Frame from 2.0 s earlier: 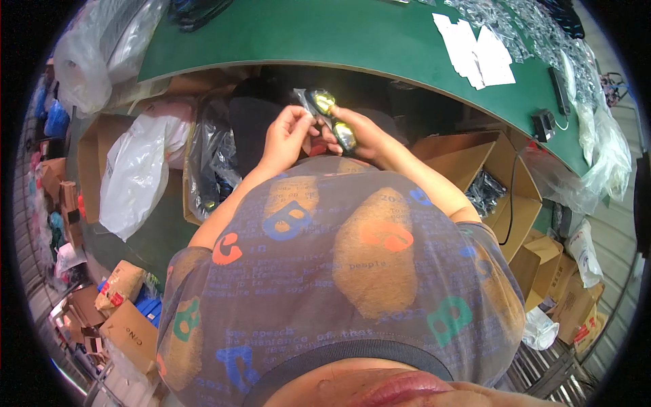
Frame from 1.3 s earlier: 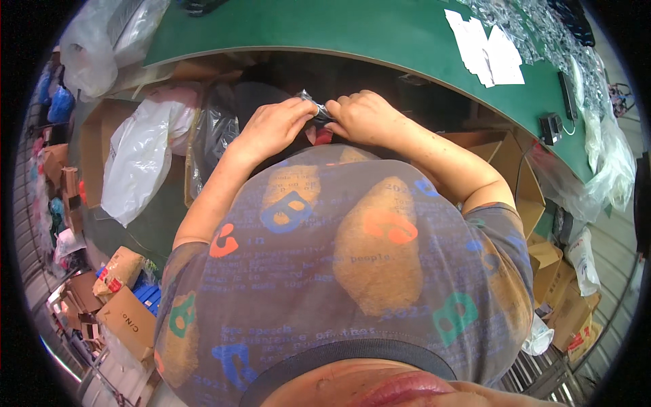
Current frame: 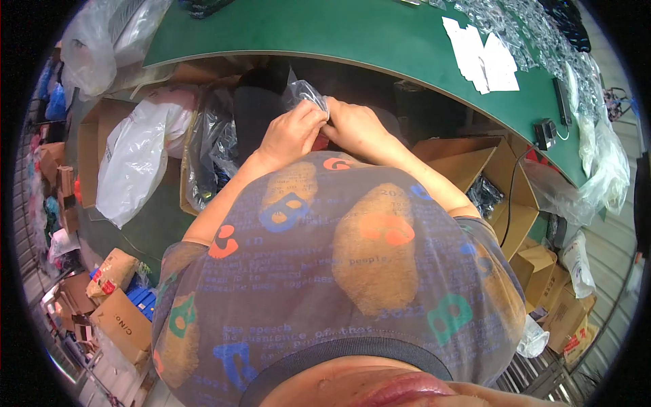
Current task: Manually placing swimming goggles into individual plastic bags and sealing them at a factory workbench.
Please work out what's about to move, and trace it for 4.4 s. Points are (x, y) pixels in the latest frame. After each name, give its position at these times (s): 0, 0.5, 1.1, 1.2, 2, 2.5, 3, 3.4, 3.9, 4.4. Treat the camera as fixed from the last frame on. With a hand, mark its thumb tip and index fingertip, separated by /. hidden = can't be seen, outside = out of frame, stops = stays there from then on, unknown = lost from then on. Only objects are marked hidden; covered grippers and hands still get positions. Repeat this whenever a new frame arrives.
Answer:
mirrored swimming goggles: (317, 108) (326, 120) (316, 114) (319, 113) (320, 111) (315, 113) (315, 112) (321, 113) (319, 117) (317, 121)
small clear plastic bag: (304, 95) (308, 92) (291, 91) (293, 90) (285, 89) (281, 89) (304, 87) (318, 100) (318, 111) (317, 121)
left hand: (322, 125)/(323, 119) (315, 135)/(315, 129) (308, 97)/(321, 97) (308, 96)/(324, 98) (305, 116)/(305, 113) (305, 122)/(307, 118) (304, 119)/(306, 115) (313, 117)/(314, 112) (330, 126)/(331, 123) (317, 128)/(307, 127)
right hand: (327, 127)/(331, 108) (328, 132)/(318, 123) (328, 138)/(322, 121) (330, 136)/(324, 119) (342, 119)/(324, 109) (334, 120)/(316, 105) (324, 123)/(322, 116) (324, 116)/(327, 115) (332, 114)/(333, 116) (326, 117)/(328, 110)

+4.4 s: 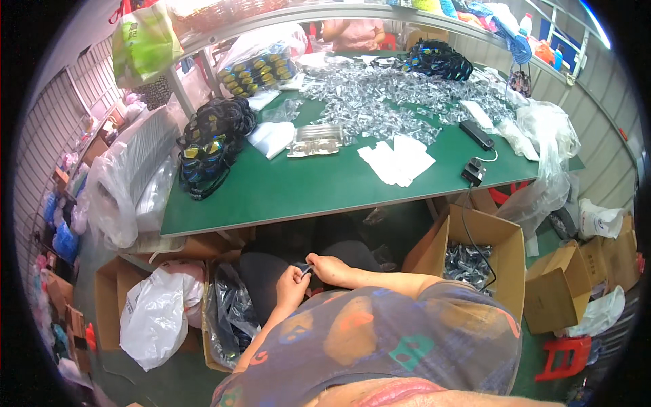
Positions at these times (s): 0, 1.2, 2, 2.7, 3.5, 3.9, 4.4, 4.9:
mirrored swimming goggles: (306, 271) (307, 294) (308, 293) (307, 285) stops
small clear plastic bag: (306, 271) (308, 294) (310, 293) (308, 287) (308, 290) (311, 291) (307, 289) (306, 283)
left hand: (308, 276)/(300, 278) (306, 302)/(307, 288) (305, 301)/(305, 289) (302, 284)/(296, 272) (300, 283)/(298, 278) (304, 296)/(303, 291) (286, 289)/(283, 288) (308, 299)/(305, 294)
right hand: (311, 265)/(312, 260) (316, 296)/(321, 292) (315, 274)/(324, 280) (316, 290)/(302, 282) (314, 287)/(301, 280) (315, 287)/(300, 280) (312, 286)/(300, 275) (312, 289)/(300, 273)

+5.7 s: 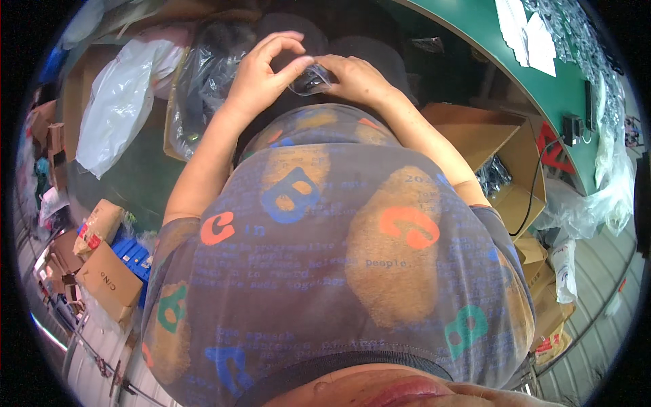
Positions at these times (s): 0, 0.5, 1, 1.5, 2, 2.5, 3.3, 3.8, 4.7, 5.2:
mirrored swimming goggles: (312, 78) (308, 83) (316, 84) (321, 78) (322, 87) (326, 85) (333, 81) stops
small clear plastic bag: (310, 79) (307, 83) (315, 86) (320, 76) (323, 82) (327, 78) (336, 75) stops
left hand: (303, 60)/(300, 53) (268, 72)/(265, 68) (295, 86)/(296, 81) (312, 96)/(312, 82) (316, 79)/(315, 77) (318, 71)/(317, 67) (315, 69)/(314, 65) (320, 66)/(319, 63) stops
right hand: (324, 87)/(314, 61) (325, 88)/(313, 63) (326, 87)/(312, 65) (326, 90)/(316, 62) (334, 102)/(324, 70) (344, 70)/(346, 64) (359, 69)/(353, 72) (357, 71)/(355, 65) stops

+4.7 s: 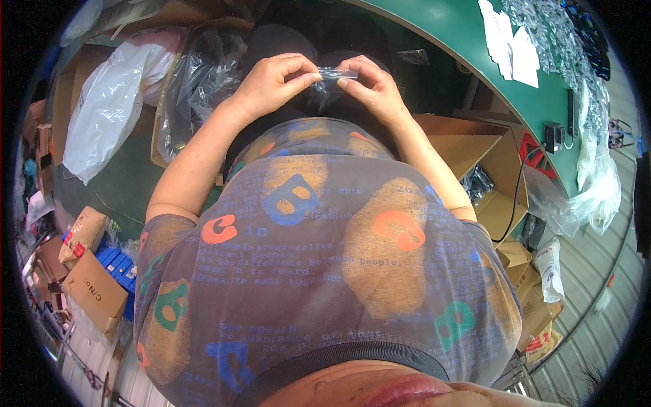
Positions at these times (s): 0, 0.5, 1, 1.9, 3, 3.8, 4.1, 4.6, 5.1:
mirrored swimming goggles: (324, 93) (326, 92) (323, 91) (311, 103) (326, 90) (327, 90) (328, 89) (328, 89) (327, 94)
small clear plastic bag: (328, 85) (328, 85) (326, 84) (310, 99) (325, 82) stops
left hand: (315, 79)/(313, 75) (314, 78)/(311, 75) (314, 78)/(312, 75) (289, 105)/(291, 87) (318, 80)/(325, 66) (320, 80)/(327, 65) (319, 79)/(326, 65) (322, 81)/(329, 66) (325, 85)/(331, 70)
right hand: (342, 82)/(340, 77) (345, 81)/(343, 77) (335, 84)/(336, 75) (321, 97)/(318, 93) (346, 78)/(347, 69) (353, 79)/(354, 73) (350, 78)/(351, 71) (348, 78)/(347, 72) (341, 78)/(340, 69)

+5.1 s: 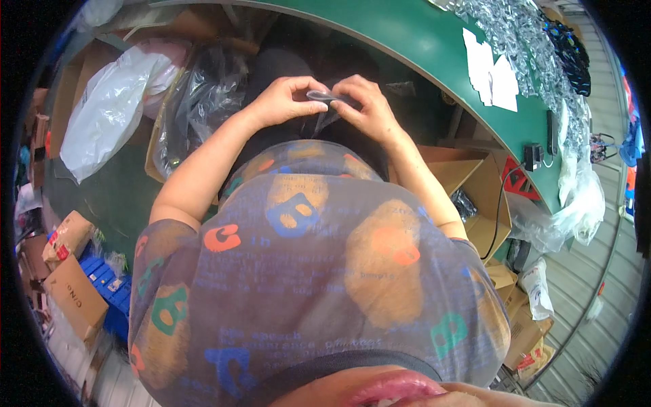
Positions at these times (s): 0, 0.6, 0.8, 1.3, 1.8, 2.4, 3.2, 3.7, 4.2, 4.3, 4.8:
mirrored swimming goggles: (322, 119) (322, 119) (320, 119) (320, 120) (322, 121) (323, 124) (328, 119) (330, 117) (325, 115) (327, 117) (358, 125)
left hand: (321, 110)/(327, 96) (322, 110)/(328, 98) (323, 112)/(330, 98) (315, 109)/(316, 101) (315, 104)/(315, 105) (319, 116)/(320, 91) (322, 119)/(332, 79) (328, 117)/(329, 72) (321, 113)/(324, 74) (324, 114)/(328, 81) (325, 110)/(323, 102)
right hand: (337, 105)/(337, 96) (331, 104)/(332, 97) (331, 104)/(332, 96) (324, 105)/(323, 100) (326, 107)/(326, 100) (326, 107)/(323, 98) (323, 105)/(327, 103) (349, 79)/(352, 78) (340, 104)/(343, 94) (344, 111)/(345, 103) (342, 117)/(338, 107)

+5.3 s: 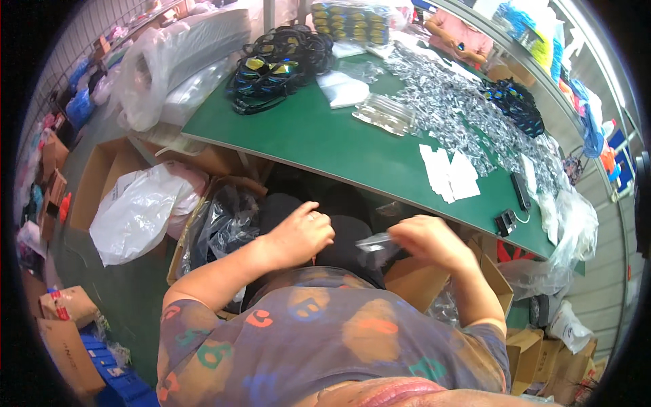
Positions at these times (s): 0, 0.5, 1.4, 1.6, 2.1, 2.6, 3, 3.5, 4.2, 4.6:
mirrored swimming goggles: (378, 252) (508, 297) hidden hidden hidden hidden hidden hidden hidden hidden
small clear plastic bag: (377, 248) (510, 293) hidden hidden hidden hidden hidden hidden hidden hidden
black-strapped swimming goggles: hidden hidden (301, 40) (298, 37) (336, 0) (333, 175) (311, 167) (300, 140) (324, 133) (347, 167)
clear molded plastic insert: hidden hidden hidden hidden hidden hidden (385, 102) (382, 100) (324, 121) (345, 179)
left hand: (328, 243)/(327, 238) (306, 139)/(303, 138) (295, 49)/(303, 43) (295, 42)/(298, 39) outside (318, 180)/(322, 193) (317, 165)/(326, 169) (305, 137)/(315, 140) (329, 127)/(335, 118) (351, 180)/(354, 164)
right hand: (399, 242)/(395, 235) (530, 293)/(528, 291) (502, 231)/(502, 226) (497, 227)/(496, 222) (414, 148)/(433, 113) (373, 144)/(368, 144) (391, 120)/(395, 114) (402, 113)/(402, 110) (347, 143)/(362, 125) (358, 145)/(369, 129)

